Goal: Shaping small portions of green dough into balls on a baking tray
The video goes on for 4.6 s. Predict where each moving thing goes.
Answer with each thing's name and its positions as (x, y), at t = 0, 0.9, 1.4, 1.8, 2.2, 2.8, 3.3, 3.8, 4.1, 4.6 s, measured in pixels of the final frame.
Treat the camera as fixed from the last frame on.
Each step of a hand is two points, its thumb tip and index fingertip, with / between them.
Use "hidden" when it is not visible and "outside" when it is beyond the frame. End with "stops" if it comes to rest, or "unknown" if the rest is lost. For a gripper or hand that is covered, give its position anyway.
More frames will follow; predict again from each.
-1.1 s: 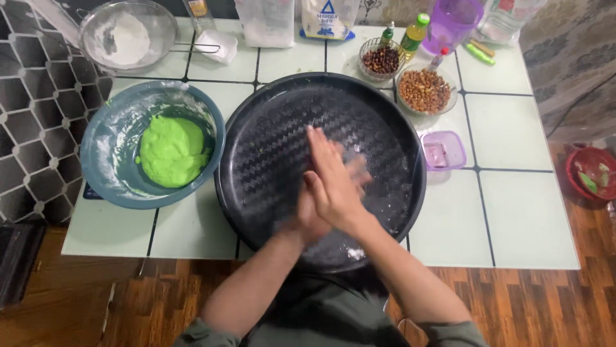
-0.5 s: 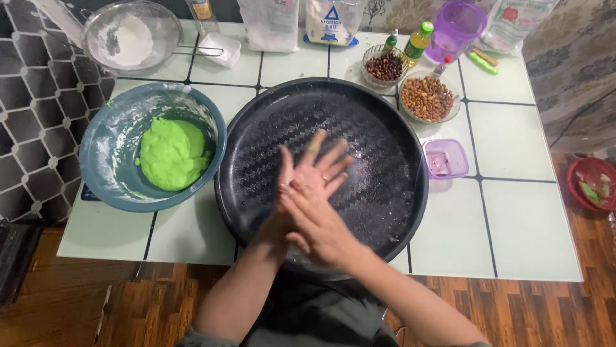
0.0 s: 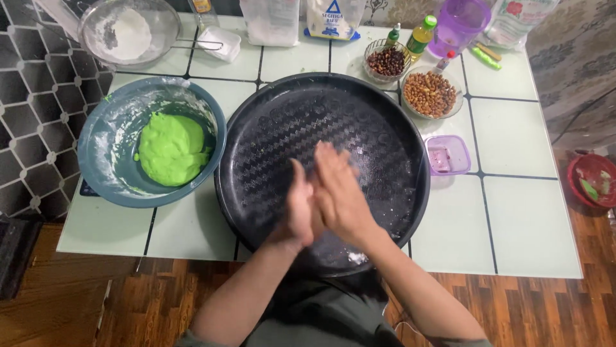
small piece of green dough: hidden hidden hidden (323, 186) (336, 192) (336, 192) (339, 195) (340, 184) (330, 192) (341, 188)
left hand: (292, 157)/(337, 143) (292, 174)/(346, 160) (291, 161)/(337, 150) (319, 177)/(337, 162) (325, 192)/(337, 184) (336, 199)/(337, 183) (335, 196)/(338, 183) (329, 188)/(332, 175) (329, 187)/(332, 186) (331, 194)/(336, 188)
right hand: (317, 190)/(316, 153) (284, 208)/(281, 172) (288, 227)/(285, 192) (354, 179)/(352, 161) (341, 197)/(337, 178) (346, 194)/(345, 182) (344, 197)/(337, 185) (346, 191)/(346, 179) (336, 197)/(333, 181) (351, 180)/(349, 174)

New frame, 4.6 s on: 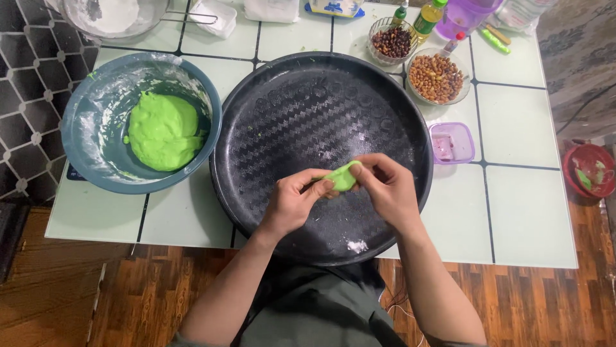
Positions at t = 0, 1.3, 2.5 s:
left hand: (332, 182)/(337, 175) (287, 146)/(339, 134) (275, 136)/(326, 112)
right hand: (354, 168)/(352, 161) (281, 236)/(279, 182) (274, 232)/(277, 184)

